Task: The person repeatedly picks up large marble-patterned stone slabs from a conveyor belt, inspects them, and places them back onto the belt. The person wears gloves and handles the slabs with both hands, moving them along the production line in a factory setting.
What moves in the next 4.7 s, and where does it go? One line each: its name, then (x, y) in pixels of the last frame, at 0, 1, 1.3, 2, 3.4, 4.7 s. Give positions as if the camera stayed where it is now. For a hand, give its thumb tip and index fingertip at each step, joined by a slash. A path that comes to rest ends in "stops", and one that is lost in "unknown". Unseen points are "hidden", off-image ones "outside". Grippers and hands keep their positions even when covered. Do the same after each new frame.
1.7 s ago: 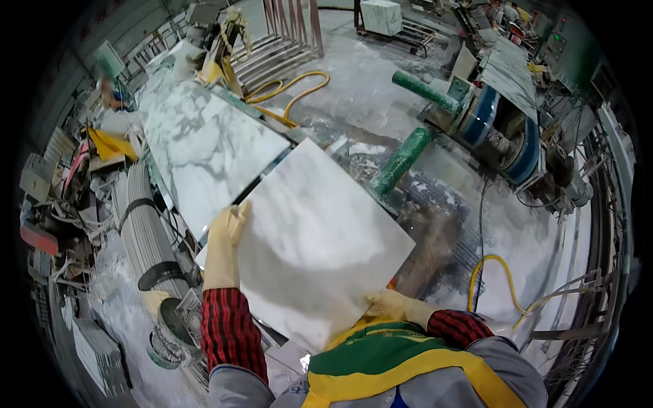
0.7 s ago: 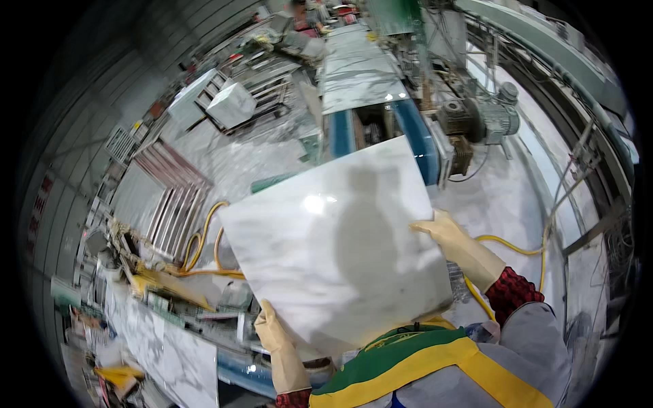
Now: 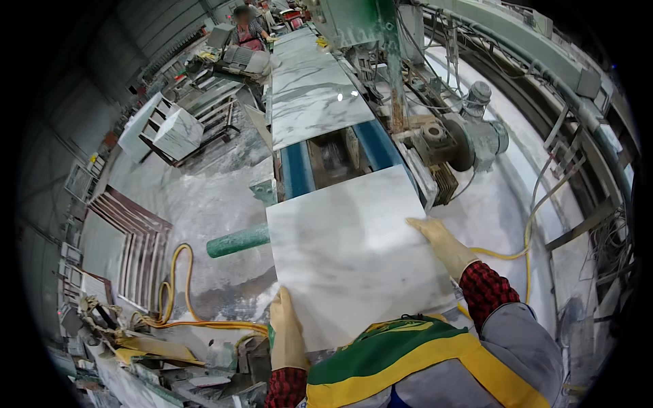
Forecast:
white marble slab with faint veins: (352, 255) (331, 182) (328, 171) (330, 167) (329, 144) (324, 146)
left hand: (281, 287)/(287, 289) (280, 245)/(292, 251) (280, 239)/(291, 242) (280, 234)/(289, 238) (299, 213)/(296, 195) (304, 197)/(307, 186)
right hand: (425, 238)/(407, 222) (414, 241)/(414, 230) (406, 209)/(408, 217) (409, 207)/(408, 213) (412, 200)/(423, 207) (318, 225)/(308, 216)

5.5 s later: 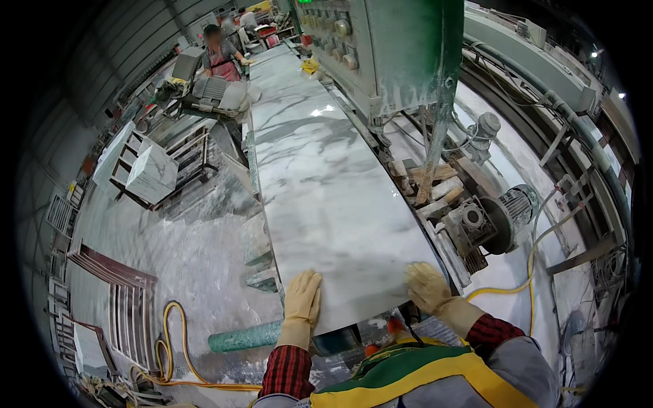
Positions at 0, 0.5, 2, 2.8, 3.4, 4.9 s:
white marble slab with faint veins: (342, 245) (345, 241) (331, 253) stops
left hand: (319, 291)/(319, 276) (334, 289)/(328, 272) (342, 346)/(346, 329) (306, 394)/(298, 388) outside unknown
right hand: (412, 290)/(408, 277) (402, 284)/(398, 267) (418, 309)/(417, 284) (418, 294)/(416, 268) (428, 319)/(421, 301) outside

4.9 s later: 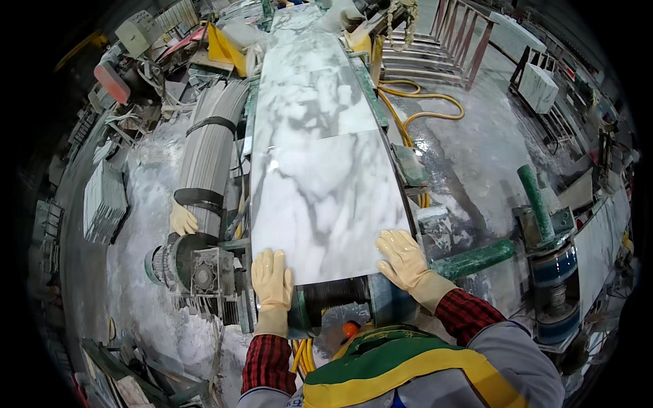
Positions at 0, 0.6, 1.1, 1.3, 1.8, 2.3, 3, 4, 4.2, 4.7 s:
white marble slab with bold gray veins: (326, 204) (323, 209) (321, 214) (319, 216) (322, 220) (328, 218) (330, 223) (334, 235) stops
left hand: (289, 270)/(280, 253) (291, 272)/(282, 254) (290, 277)/(282, 261) (290, 278)/(282, 263) (290, 283)/(283, 267) (295, 275)/(281, 253) (298, 259)/(286, 236) (318, 287)/(307, 261) (313, 279)/(290, 252) (310, 221)/(285, 199)
right hand: (382, 264)/(381, 242) (372, 243)/(371, 218) (372, 243)/(370, 219) (371, 245)/(369, 220) (373, 248)/(372, 224) (373, 259)/(370, 236) (376, 281)/(373, 261) (386, 299)/(385, 278) (386, 298)/(384, 276) (371, 264)/(369, 234)

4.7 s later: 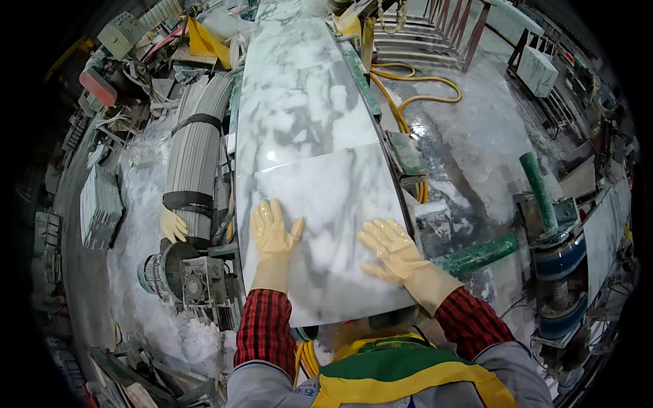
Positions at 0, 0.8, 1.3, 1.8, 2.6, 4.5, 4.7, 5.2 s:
white marble slab with bold gray veins: (324, 235) (323, 241) (328, 243) (329, 249) (330, 265) (332, 267) (328, 268) (328, 271)
left hand: (301, 221)/(273, 199) (317, 182)/(302, 159) (321, 251)/(316, 226) (307, 282)/(300, 260) (292, 241)/(282, 218) (290, 242)/(281, 222) (290, 245)/(281, 224) (289, 252)/(280, 231)
right hand: (367, 266)/(363, 234) (347, 212)/(348, 183) (348, 207)/(355, 181) (367, 267)/(372, 240) (388, 313)/(392, 296) (366, 231)/(372, 205) (361, 211)/(369, 185) (349, 174)/(356, 152)

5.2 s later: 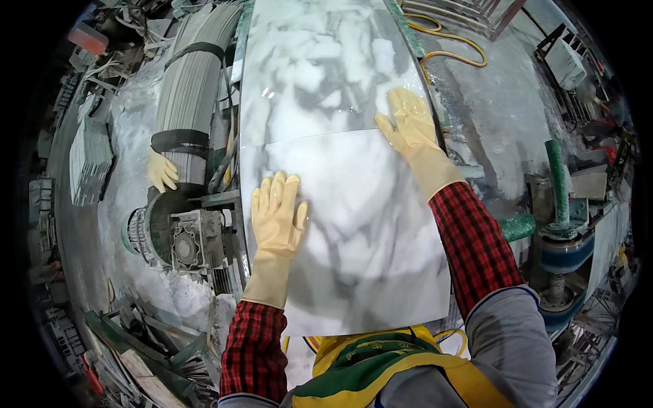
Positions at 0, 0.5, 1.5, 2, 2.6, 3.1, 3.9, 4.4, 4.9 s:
white marble slab with bold gray veins: (347, 230) (345, 235) (355, 246) (353, 235) (385, 283) (507, 315) (527, 309) (544, 288) (556, 283)
left hand: (302, 204)/(293, 177) (302, 204)/(293, 178) (325, 254)/(325, 230) (302, 177)/(298, 146) (303, 308)/(274, 286) (435, 331)/(416, 322) (533, 266)/(518, 265) (543, 247)/(535, 239) (554, 241)/(550, 239)
right hand: (381, 118)/(391, 94) (373, 161)/(380, 130) (412, 321)/(413, 316) (379, 302)/(382, 308) (397, 316)/(391, 308) (499, 350)/(503, 335) (538, 333)/(531, 332) (548, 324)/(540, 323) (521, 345)/(512, 340)

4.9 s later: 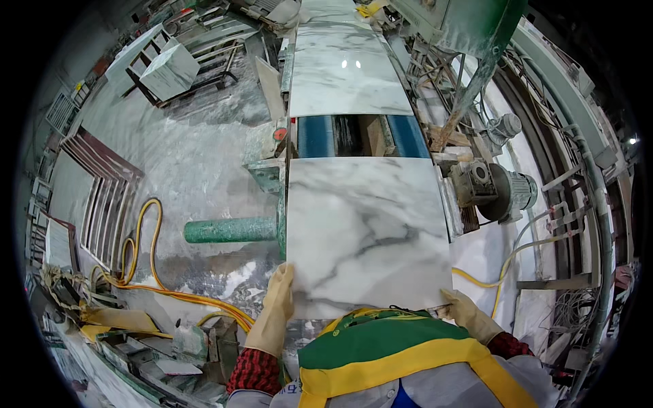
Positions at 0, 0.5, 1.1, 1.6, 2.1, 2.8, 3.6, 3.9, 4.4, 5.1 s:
white marble slab with bold gray veins: (367, 233) (362, 190) (356, 196) (358, 180) (358, 178) (353, 184) (359, 155) (357, 155) (356, 151) (358, 150)
left hand: (295, 270)/(296, 265) (292, 253)/(296, 256) (307, 258)/(317, 268) (309, 242)/(322, 255) (305, 241)/(321, 259) (310, 233)/(318, 255) (333, 202)/(334, 177) (334, 204)/(334, 182) (332, 200)/(333, 179) (332, 190)/(334, 174)
right hand: (443, 289)/(433, 297) (433, 239)/(430, 245) (411, 262)/(404, 262) (413, 239)/(405, 248) (411, 239)/(404, 243) (411, 230)/(403, 239) (403, 192)/(410, 170) (398, 199)/(404, 176) stops

